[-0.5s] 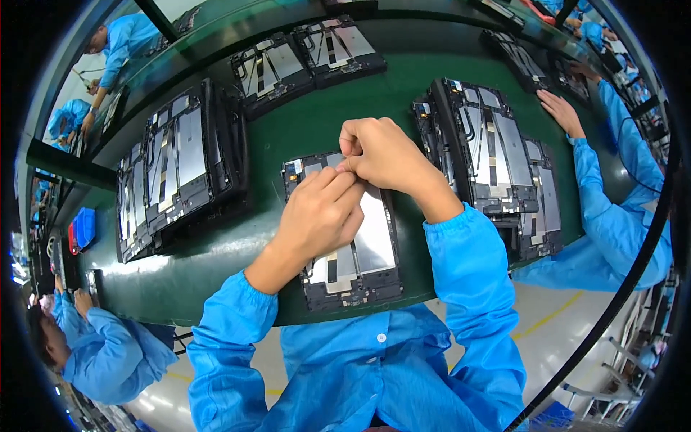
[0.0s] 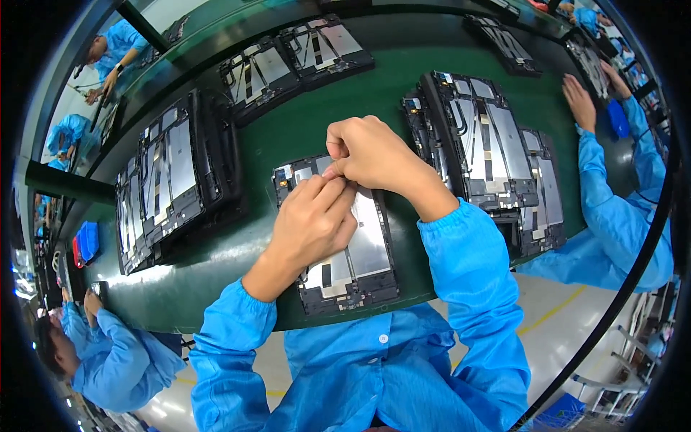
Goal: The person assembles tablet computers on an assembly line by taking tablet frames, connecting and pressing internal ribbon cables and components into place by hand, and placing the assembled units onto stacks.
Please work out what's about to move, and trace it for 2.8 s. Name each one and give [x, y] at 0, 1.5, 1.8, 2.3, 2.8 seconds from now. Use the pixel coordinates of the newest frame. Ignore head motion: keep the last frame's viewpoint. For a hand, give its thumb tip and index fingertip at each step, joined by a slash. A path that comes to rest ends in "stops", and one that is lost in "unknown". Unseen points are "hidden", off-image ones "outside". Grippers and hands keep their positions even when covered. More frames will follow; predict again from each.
small ribbon cable with connector: [333, 177] [350, 181] [350, 179] stops
right hand: [331, 172]/[344, 158] [339, 138]/[343, 128] [344, 139]/[347, 130] [340, 160]/[342, 151] [340, 162]/[343, 156]

